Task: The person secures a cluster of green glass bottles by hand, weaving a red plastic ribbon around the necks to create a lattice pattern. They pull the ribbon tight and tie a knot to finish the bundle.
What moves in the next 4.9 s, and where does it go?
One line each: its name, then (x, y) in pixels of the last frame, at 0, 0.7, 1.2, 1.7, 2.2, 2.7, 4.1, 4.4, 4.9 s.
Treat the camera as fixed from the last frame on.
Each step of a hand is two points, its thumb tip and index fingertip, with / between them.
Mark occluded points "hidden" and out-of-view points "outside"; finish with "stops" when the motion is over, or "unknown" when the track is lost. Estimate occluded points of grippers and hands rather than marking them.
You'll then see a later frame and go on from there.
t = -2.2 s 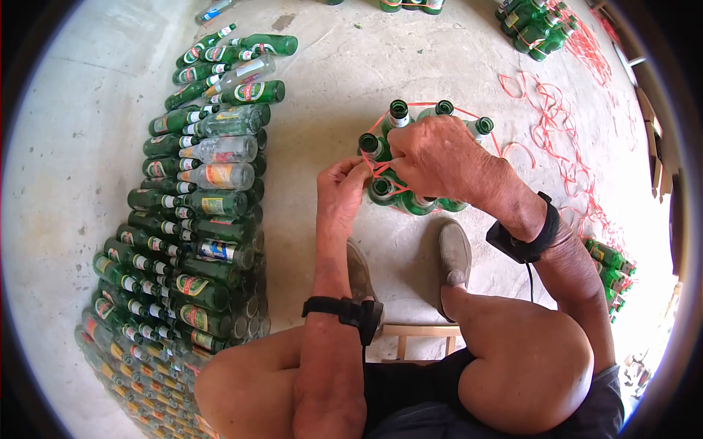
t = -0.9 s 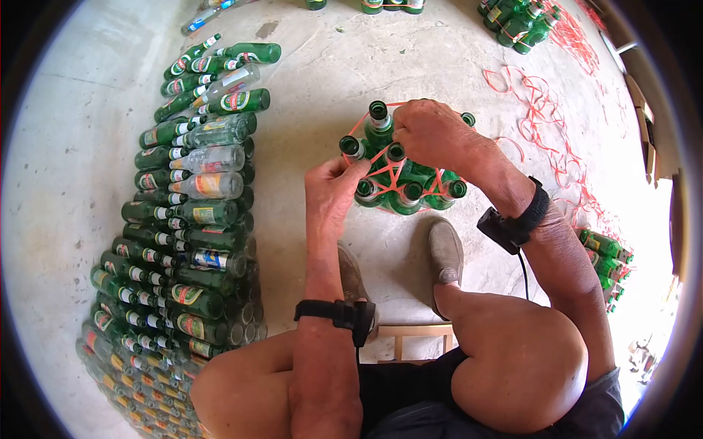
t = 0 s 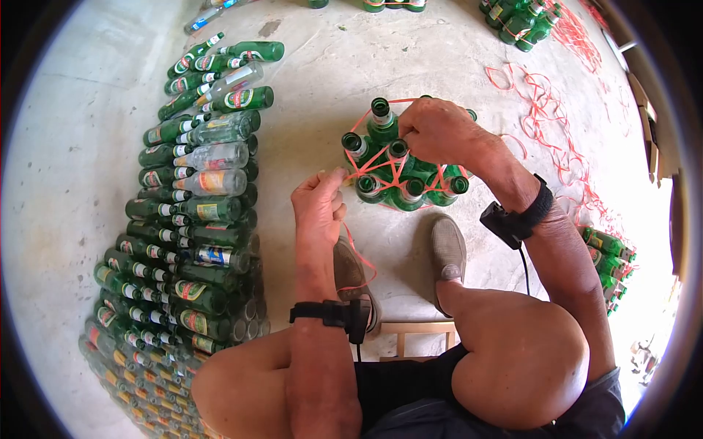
cluster of green glass bottles: (409, 157) (418, 151) (419, 152) (421, 153) (429, 153) (433, 158) (439, 158) stops
red plastic ribbon: (365, 172) (362, 172) (359, 172) (373, 188) (407, 205) (407, 207) (403, 211) (407, 212) (411, 213)
left hand: (339, 170)/(329, 182) (332, 166)/(323, 178) (330, 167)/(320, 181) (344, 187)/(329, 201) (386, 215)/(378, 234) (384, 219)/(377, 239) (380, 219)/(373, 241) (383, 222)/(376, 243) (388, 217)/(378, 233)
right hand: (416, 135)/(413, 138) (417, 200)/(420, 182) (408, 197)/(418, 185) (431, 197)/(434, 187) (461, 192)/(461, 180) (465, 194)/(468, 181) (429, 210)/(423, 166) stops

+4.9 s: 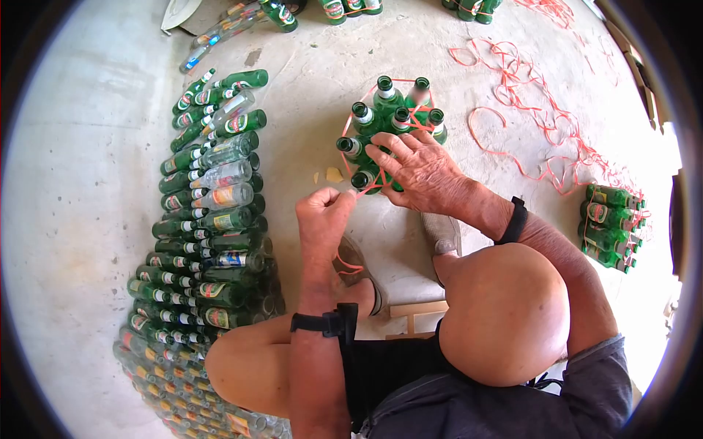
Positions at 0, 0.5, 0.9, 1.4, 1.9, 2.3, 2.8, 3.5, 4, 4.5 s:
cluster of green glass bottles: (390, 137) (393, 135) (393, 136) (398, 132) (402, 133) (407, 131) (405, 130) (404, 128) (400, 130) (389, 128)
left hand: (350, 194)/(345, 209) (354, 185)/(341, 201) (356, 193)/(347, 197) (351, 187)/(343, 192) (357, 192)/(349, 194) (361, 182)/(351, 185) (361, 175)/(357, 177) (360, 177)/(351, 174) (357, 161)/(346, 165) (350, 159)/(341, 163)

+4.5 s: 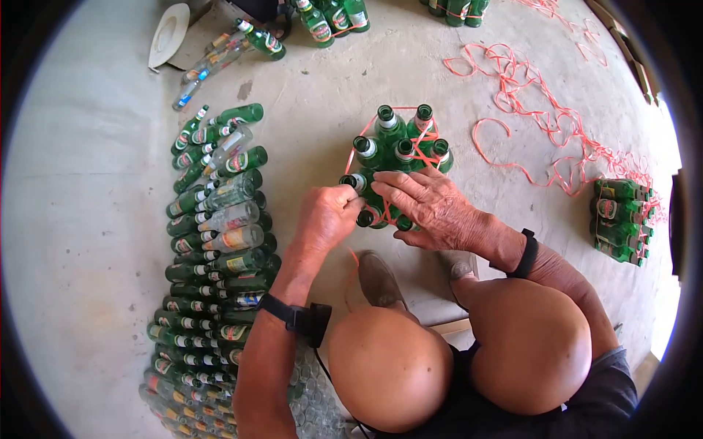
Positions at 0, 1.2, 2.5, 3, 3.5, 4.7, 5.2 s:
red plastic ribbon: (379, 217) (357, 210) (376, 220) (375, 217) (371, 210) stops
left hand: (358, 201)/(350, 205) (354, 213)/(353, 216) (372, 222)/(370, 226) (371, 219)/(371, 218) (376, 211)/(375, 212) stops
right hand: (404, 235)/(377, 186) (414, 226)/(384, 187) (436, 218)/(401, 185) (417, 214)/(398, 183) (393, 213)/(389, 210) (391, 211)/(386, 205) (389, 201)/(400, 196)

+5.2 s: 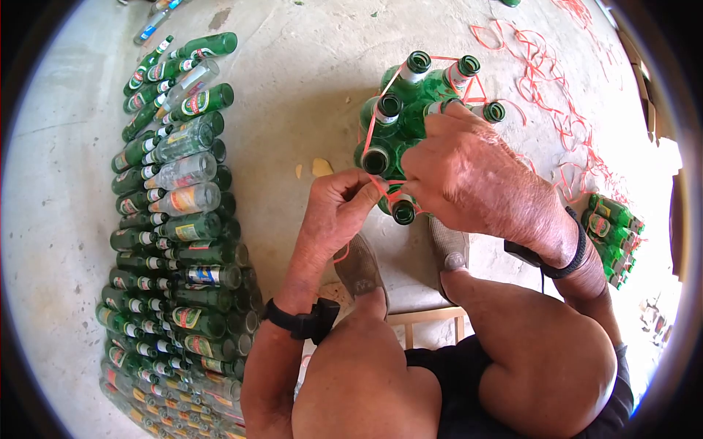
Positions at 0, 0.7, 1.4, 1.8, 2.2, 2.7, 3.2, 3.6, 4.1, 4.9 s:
red plastic ribbon: (384, 187) (416, 181) (407, 179) (399, 187) (389, 190) (381, 188) (374, 182) (371, 183) (375, 185) (397, 187)
left hand: (382, 184)/(385, 189) (402, 192)/(403, 189) (395, 181)/(394, 195) (380, 190)/(381, 200) (359, 198)/(359, 205) (358, 193)/(353, 203) (347, 187)/(341, 196) (338, 186)/(331, 194) (343, 182)/(339, 187) (372, 183)/(365, 193)
right hand: (420, 186)/(437, 183) (441, 154)/(462, 159) (445, 139)/(454, 144) (452, 144)/(454, 147) (452, 148)/(448, 149) (447, 175)/(431, 151) (446, 179)/(432, 156) (444, 178)/(436, 159) (441, 188)/(437, 159) (464, 225)/(458, 212)

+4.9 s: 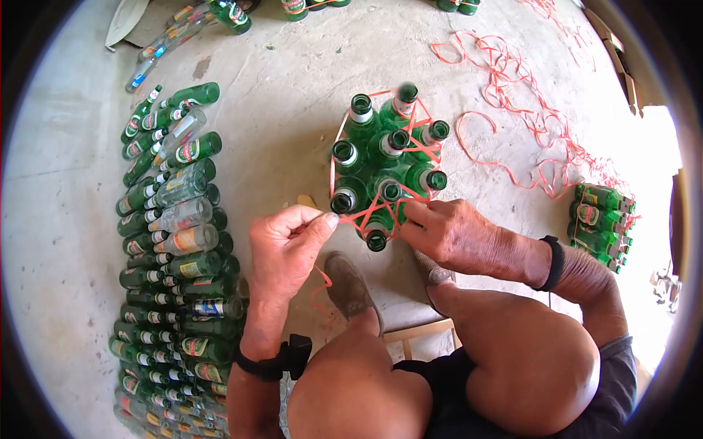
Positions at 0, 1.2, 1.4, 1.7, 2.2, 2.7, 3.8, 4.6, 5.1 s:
cluster of green glass bottles: (389, 165) (412, 150) (420, 151) (421, 152) (421, 152) (419, 154) (405, 163) stops
red plastic ribbon: (354, 217) (406, 213) (412, 214) (414, 212) (413, 210) (412, 210) (425, 212) (408, 218) (395, 224)
left hand: (331, 217)/(328, 225) (391, 216)/(384, 226) (396, 212)/(391, 221) (398, 200)/(392, 201) (396, 189)/(395, 184) (401, 186)/(396, 187) (404, 208)/(399, 217) (395, 217)/(391, 219) (385, 231)/(380, 235)
right hand: (426, 241)/(417, 230) (472, 208)/(463, 198) (464, 241)/(457, 208) (435, 242)/(439, 221) (433, 243)/(434, 218) (435, 242)/(435, 218) (462, 223)/(461, 213) (457, 223)/(453, 213) (457, 223)/(454, 214)

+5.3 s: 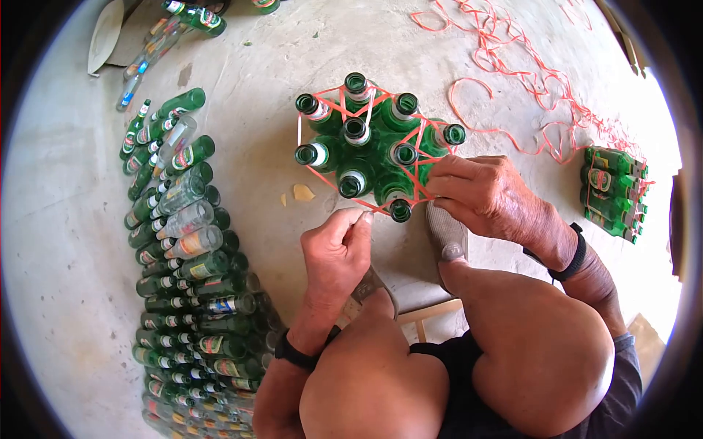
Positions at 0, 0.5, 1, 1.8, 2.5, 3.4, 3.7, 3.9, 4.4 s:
red plastic ribbon: (378, 209) (377, 207) (363, 199) (367, 199) (374, 197) (395, 180) stops
left hand: (367, 215)/(363, 219) (366, 212)/(364, 216) (372, 198)/(373, 203) (372, 190)/(365, 219) (373, 201)/(379, 203) (384, 197)/(386, 200) stops
right hand: (443, 205)/(438, 192) (444, 203)/(436, 187) (395, 196)/(386, 193) (388, 195)/(391, 192) (392, 183)/(406, 171) (415, 146)/(424, 139) (414, 142)/(419, 132) (409, 138)/(416, 126) (409, 128)/(412, 125)

